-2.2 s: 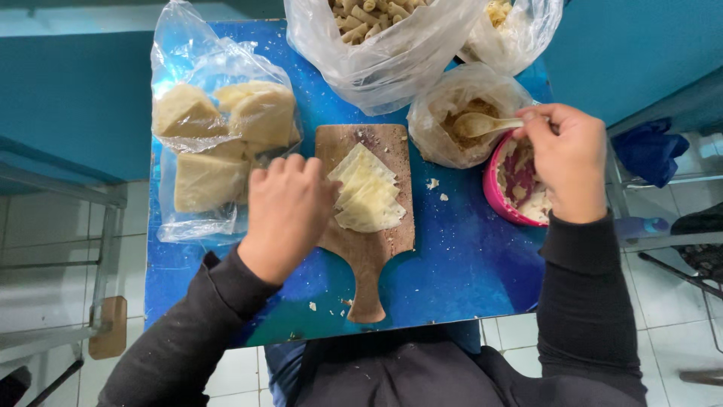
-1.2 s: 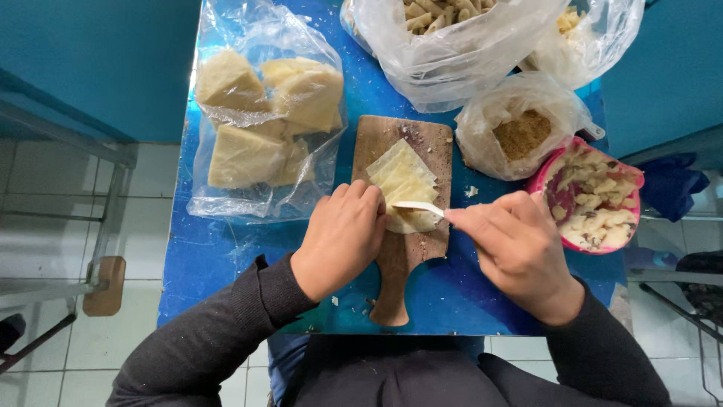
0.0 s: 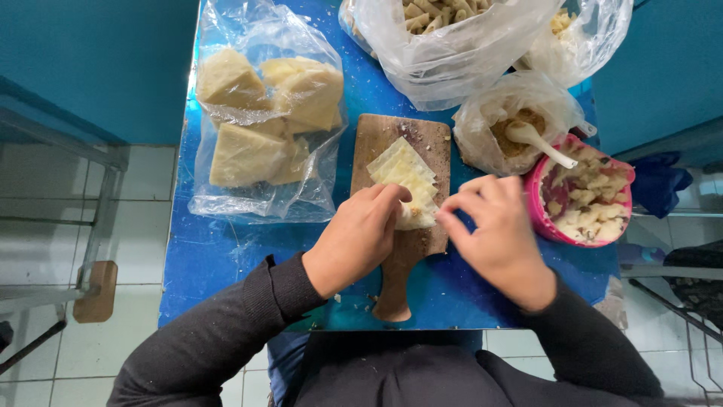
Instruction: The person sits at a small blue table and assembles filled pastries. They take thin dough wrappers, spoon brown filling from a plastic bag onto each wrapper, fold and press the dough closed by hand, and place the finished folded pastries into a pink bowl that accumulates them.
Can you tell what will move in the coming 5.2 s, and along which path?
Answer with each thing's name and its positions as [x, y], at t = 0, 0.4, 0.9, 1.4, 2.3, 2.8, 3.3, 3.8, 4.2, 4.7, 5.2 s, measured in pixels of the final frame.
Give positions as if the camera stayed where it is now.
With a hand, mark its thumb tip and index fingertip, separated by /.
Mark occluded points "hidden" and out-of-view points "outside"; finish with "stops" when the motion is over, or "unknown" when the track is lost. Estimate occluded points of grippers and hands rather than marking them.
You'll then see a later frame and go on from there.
thin pale dough wrapper: [403, 185] [404, 185] [402, 184] [402, 179] [402, 179] [402, 178] [404, 174] [403, 170] [404, 168] [406, 165] [397, 162]
left hand: [396, 211]/[403, 198] [401, 215]/[405, 201] [399, 217]/[404, 201] [400, 221]/[409, 211] [403, 202]/[397, 196] [390, 207]/[396, 202] [393, 200]/[399, 199] [393, 196]/[397, 192] [390, 193]/[400, 186] [392, 191]/[404, 165] [405, 173]/[407, 160]
right hand: [441, 214]/[447, 207] [427, 222]/[435, 213] [431, 212]/[433, 200] [417, 213]/[422, 199] [416, 210]/[422, 206] [418, 213]/[415, 203] [417, 205]/[415, 200] [416, 198]/[412, 192] [416, 193]/[411, 186] [423, 180]/[416, 160] [492, 154]/[502, 140]

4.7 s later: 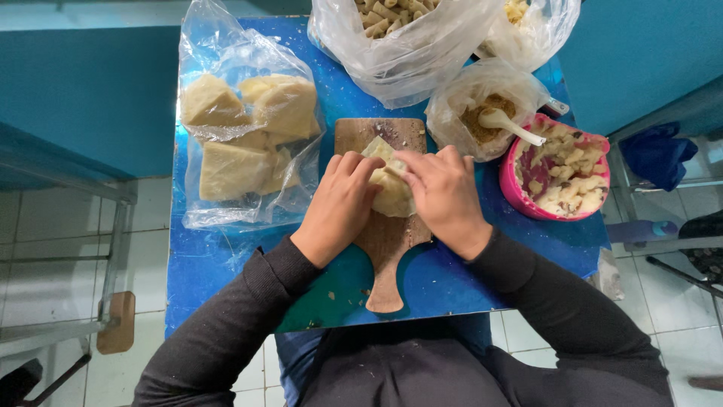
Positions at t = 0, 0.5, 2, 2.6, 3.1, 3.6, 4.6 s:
white plastic spoon: [509, 127] hidden [504, 126] [475, 144] [410, 187] [485, 139] [489, 137]
thin pale dough wrapper: [391, 194] [391, 194] [391, 194] [391, 194] [391, 194] [388, 182] [390, 179]
left hand: [376, 189]/[383, 163] [382, 169]/[383, 157] [370, 206]/[361, 198] [375, 200]/[370, 191] [373, 199]/[367, 190] [371, 199]/[368, 188] [388, 202]/[393, 185]
right hand: [405, 176]/[396, 157] [465, 142]/[472, 127] [528, 108]/[518, 116] [520, 124]/[507, 126] [433, 202]/[425, 190] [497, 152]/[493, 155] [418, 204]/[424, 201]

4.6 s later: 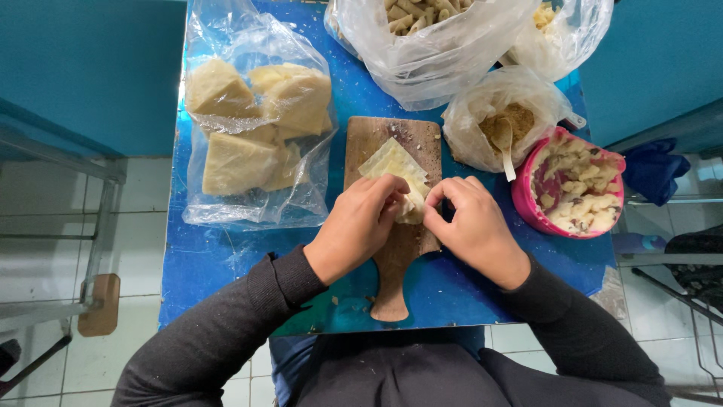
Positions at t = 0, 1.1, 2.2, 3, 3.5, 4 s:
thin pale dough wrapper: [399, 181] [398, 179] [399, 174] [400, 171] [400, 168] [399, 162]
left hand: [396, 206]/[403, 189] [396, 221]/[398, 210] [395, 198]/[397, 195] [386, 192]/[397, 190] [395, 186]/[397, 183] [388, 186]/[400, 164]
right hand: [426, 209]/[432, 206] [414, 218]/[413, 206] [413, 200]/[415, 196] [419, 191]/[414, 186] [418, 189]/[411, 182] [418, 181]/[408, 164]

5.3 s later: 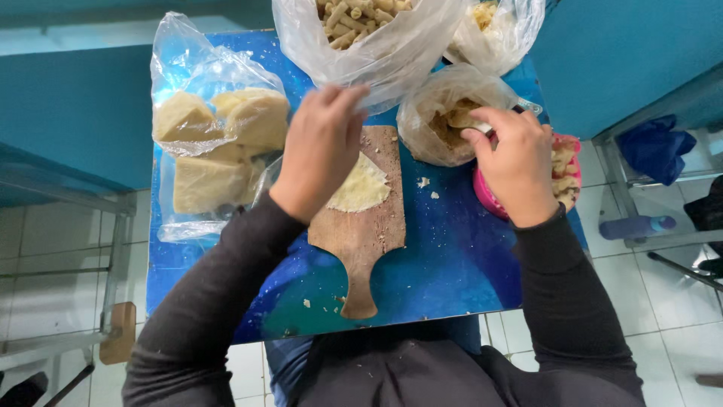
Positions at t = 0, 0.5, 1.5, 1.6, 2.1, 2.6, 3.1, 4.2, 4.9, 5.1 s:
white plastic spoon: [474, 124] [473, 127] [432, 158] [415, 169] [383, 183] [414, 155] [459, 113] [462, 134] stops
thin pale dough wrapper: [360, 184] [360, 184] [360, 184] [360, 184] [360, 184] [356, 179] [360, 179] [359, 176] [364, 164] [360, 166]
left hand: [359, 117]/[364, 94] [349, 205]/[341, 196] [347, 205]/[335, 196] [348, 204]/[335, 195] [345, 204]/[336, 199] [346, 198]/[341, 188] [355, 189]/[349, 178] [359, 206]/[366, 192] [362, 176]/[359, 173] [356, 182]/[355, 176]
right hand: [468, 133]/[471, 119] [469, 129]/[474, 124] [464, 155]/[457, 155] [446, 168]/[437, 168] [426, 204]/[399, 195] [457, 184]/[432, 172] [454, 152]/[458, 134] [390, 203]/[377, 186] [379, 176]/[385, 176] [378, 178]/[376, 170]

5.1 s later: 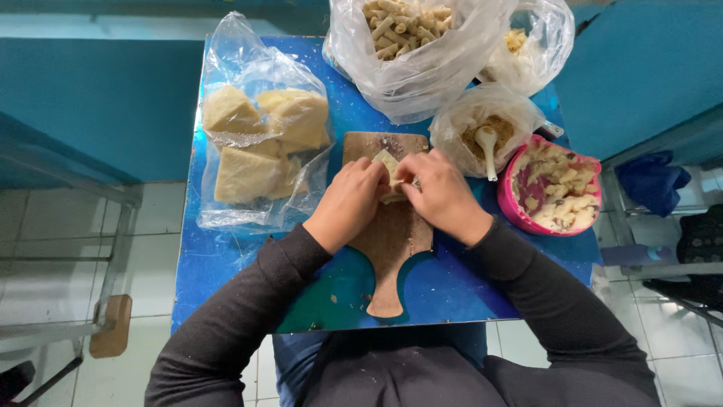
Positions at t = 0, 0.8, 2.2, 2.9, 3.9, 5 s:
white plastic spoon: [489, 150] [489, 150] [489, 150] [489, 150] hidden [503, 140]
left hand: [382, 188]/[381, 182] [377, 185]/[381, 182] [367, 186]/[380, 157] [375, 173]/[376, 163] [374, 194]/[368, 180] [372, 197]/[364, 186]
right hand: [403, 186]/[402, 179] [397, 181]/[392, 178] [401, 179]/[384, 169] [394, 184]/[391, 161] [469, 148]/[478, 132] [524, 130]/[519, 130]

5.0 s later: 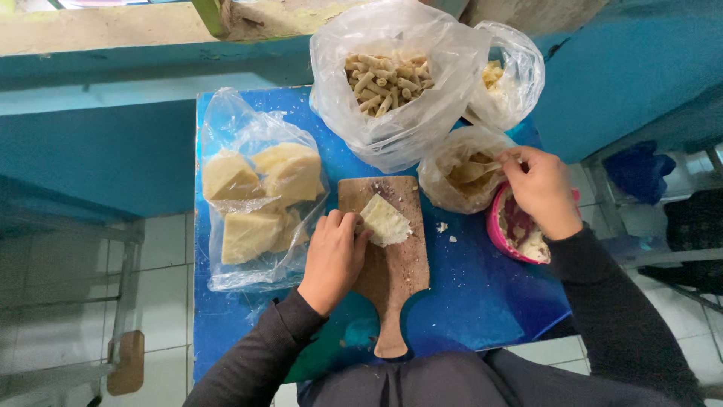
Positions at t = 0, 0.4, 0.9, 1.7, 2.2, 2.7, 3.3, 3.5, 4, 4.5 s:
white plastic spoon: [486, 168] [489, 170] [424, 211] [418, 212] [466, 190] stops
left hand: [367, 233]/[359, 224] [366, 233]/[358, 220] [364, 234]/[354, 231] [371, 232]/[366, 223] [378, 224]/[378, 207] [381, 234]/[384, 205] [379, 235]/[382, 221] [380, 235]/[386, 221] [377, 243]/[387, 231] [383, 237]/[384, 228]
right hand: [505, 156]/[502, 154] [516, 156]/[506, 159] [452, 198]/[443, 200] [451, 203]/[443, 201] [475, 216]/[477, 179] [410, 234]/[415, 232] [405, 229]/[409, 217] [406, 226]/[404, 206] [404, 245]/[398, 234] [398, 230]/[398, 225]

